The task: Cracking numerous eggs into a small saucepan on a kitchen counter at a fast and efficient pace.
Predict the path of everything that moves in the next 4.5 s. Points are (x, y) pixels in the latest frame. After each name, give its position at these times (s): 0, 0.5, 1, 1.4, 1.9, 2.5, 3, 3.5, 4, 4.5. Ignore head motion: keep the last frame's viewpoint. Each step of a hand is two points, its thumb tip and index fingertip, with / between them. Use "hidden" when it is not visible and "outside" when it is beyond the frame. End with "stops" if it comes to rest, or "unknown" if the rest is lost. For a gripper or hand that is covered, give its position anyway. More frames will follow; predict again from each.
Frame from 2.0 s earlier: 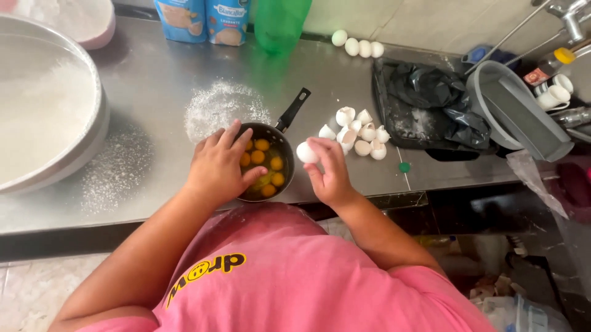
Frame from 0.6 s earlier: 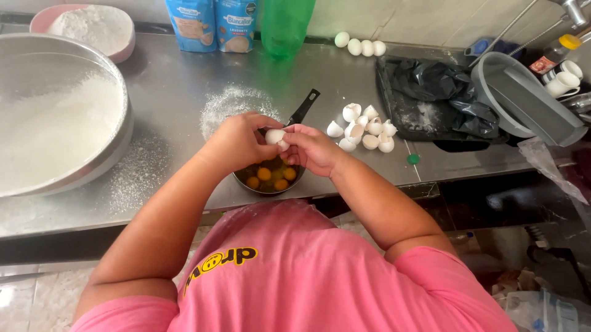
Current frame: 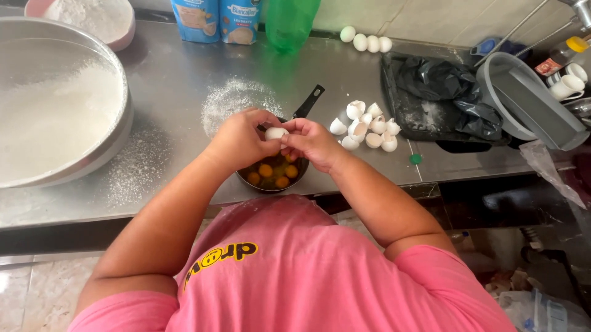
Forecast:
white egg: (276, 134) (275, 137) (275, 138) (275, 138) (279, 138) (280, 128) (292, 130) (369, 110) (380, 119) hidden
left hand: (279, 143)/(278, 127) (282, 142)/(278, 130) (280, 146)/(277, 131) (279, 145)/(278, 131) (274, 144)/(279, 129) (276, 139)/(276, 120) (289, 139)/(288, 120) (281, 141)/(269, 139) (279, 142)/(267, 142) (265, 146)/(258, 133)
right hand: (279, 139)/(280, 129) (282, 143)/(279, 132) (284, 144)/(279, 133) (284, 143)/(280, 133) (287, 151)/(281, 132) (296, 138)/(285, 119) (288, 142)/(291, 119) (369, 115)/(373, 101) (376, 130)/(384, 110) (368, 49)/(374, 34)

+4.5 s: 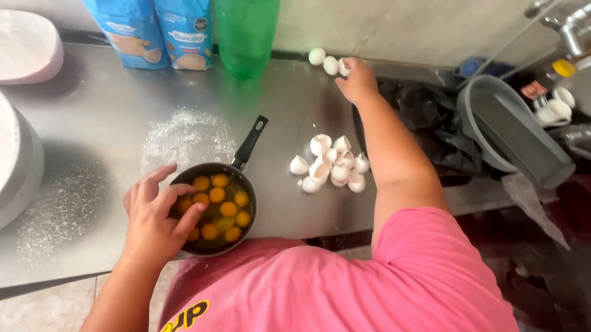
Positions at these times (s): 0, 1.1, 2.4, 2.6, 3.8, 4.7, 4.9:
white egg: (331, 65) (279, 195) (217, 184) (216, 182) (214, 185) (217, 174) (237, 177)
left hand: (200, 206)/(192, 190) (202, 212)/(197, 180) (214, 200)/(216, 179) (214, 197)/(214, 178) (202, 194)/(205, 177) (214, 191)/(200, 169) (226, 209)/(221, 174)
right hand: (337, 78)/(344, 61) (275, 212)/(283, 181) (220, 192)/(225, 172) (219, 190)/(224, 171) (231, 194)/(223, 177) (217, 193)/(221, 161) (230, 197)/(232, 163)

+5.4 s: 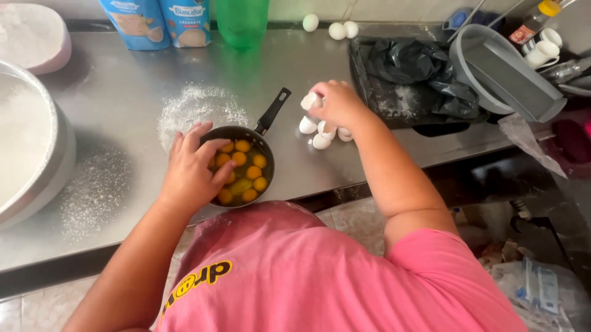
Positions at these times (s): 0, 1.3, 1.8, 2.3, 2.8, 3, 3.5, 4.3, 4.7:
pale greenish egg: (310, 22) (285, 109) (278, 148) (257, 146) (245, 143) (243, 145) (243, 147) (264, 120) (260, 137)
left hand: (233, 164)/(225, 142) (244, 171)/(225, 129) (240, 176)/(224, 134) (252, 159)/(252, 136) (243, 156)/(239, 134) (245, 156)/(241, 137) (248, 155)/(242, 139) (213, 142)/(213, 117) (253, 146)/(252, 119)
right hand: (311, 112)/(313, 95) (289, 119)/(284, 102) (282, 161)/(277, 135) (270, 138)/(261, 130) (251, 152)/(247, 129) (250, 150)/(243, 132) (254, 149)/(243, 135) (261, 132)/(258, 105) (248, 154)/(252, 118)

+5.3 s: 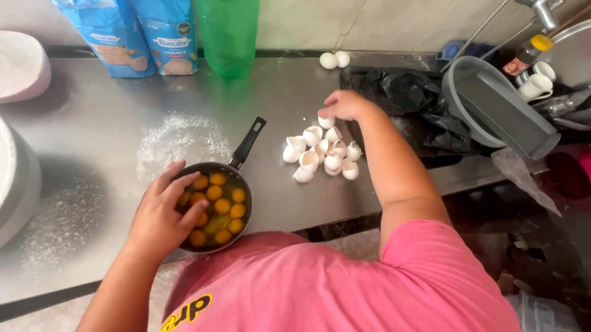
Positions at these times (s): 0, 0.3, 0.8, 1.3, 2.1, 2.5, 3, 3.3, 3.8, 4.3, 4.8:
white egg: (328, 61) (328, 61) (314, 57) (251, 189) (235, 197) (215, 194) (217, 187) (217, 186) (213, 185) (210, 188) (206, 182)
small black saucepan: (207, 207) (208, 208) (212, 205) (210, 208) (199, 221) stops
left hand: (204, 205)/(196, 176) (204, 206)/(195, 175) (213, 205)/(201, 167) (215, 206)/(202, 171) (226, 210)/(223, 176) (216, 206)/(215, 182) (222, 200)/(217, 177) (221, 198)/(217, 175) (214, 194)/(213, 173) (195, 195)/(199, 177) (196, 187)/(190, 164)
right hand: (318, 115)/(328, 104) (326, 72)/(329, 62) (315, 70)/(313, 50) (259, 196)/(247, 170) (245, 196)/(231, 174) (227, 195)/(230, 176) (232, 187)/(228, 172) (231, 187)/(225, 171) (235, 187)/(226, 173) (236, 191)/(207, 170) (222, 192)/(218, 164)

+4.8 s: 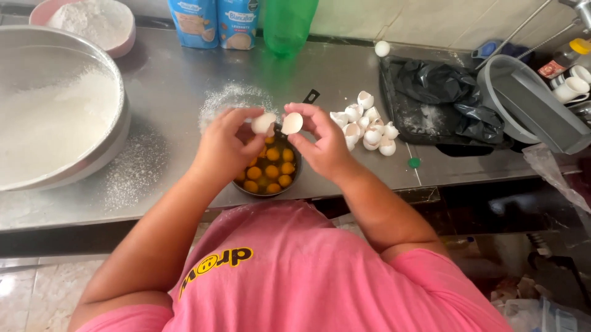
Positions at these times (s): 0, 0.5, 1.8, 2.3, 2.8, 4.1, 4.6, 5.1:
white egg: (279, 124) (301, 135) hidden hidden hidden hidden hidden hidden
white egg: (382, 49) (382, 49) (382, 34) (317, 136) (311, 140) (269, 126) (265, 123) (295, 95)
left hand: (262, 135)/(260, 112) (280, 151)/(274, 127) (268, 163)/(260, 134) (281, 172)/(259, 141) (277, 171)/(259, 140) (271, 133)/(267, 120) (262, 129)/(261, 114) (240, 132)/(243, 115)
right hand: (290, 135)/(291, 109) (298, 144)/(299, 114) (385, 32)/(386, 28) (324, 146)/(317, 123) (318, 150)/(312, 126) (275, 130)/(268, 117) (280, 132)/(263, 111) (295, 103)/(282, 84)

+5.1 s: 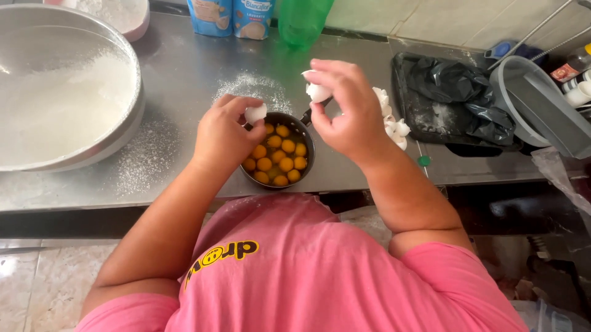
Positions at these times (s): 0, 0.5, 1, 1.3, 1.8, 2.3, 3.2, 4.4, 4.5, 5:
white egg: (317, 89) (298, 116) (359, 124) (366, 125) (387, 130) (418, 122) (413, 136) (389, 114) (388, 116) (395, 121)
broken white eggshells: (359, 138) (359, 138) (359, 138) (359, 138) (359, 138) (359, 138) (364, 134) (358, 128) (360, 110) (356, 109)
left hand: (257, 124)/(261, 107) (292, 119)/(284, 108) (297, 157)/(298, 151) (301, 156)/(296, 151) (314, 116)/(308, 116) (356, 132)/(361, 104) (362, 143)/(364, 126) (355, 142)/(355, 116) (355, 123)/(358, 96) (355, 115)/(350, 97)
right hand: (319, 96)/(309, 77) (284, 130)/(293, 97) (350, 135)/(361, 111) (356, 137)/(370, 115) (378, 138)/(392, 118) (408, 126)/(423, 110) (405, 136)/(416, 126) (379, 120)/(385, 98) (381, 121)/(388, 99) (383, 127)/(398, 101)

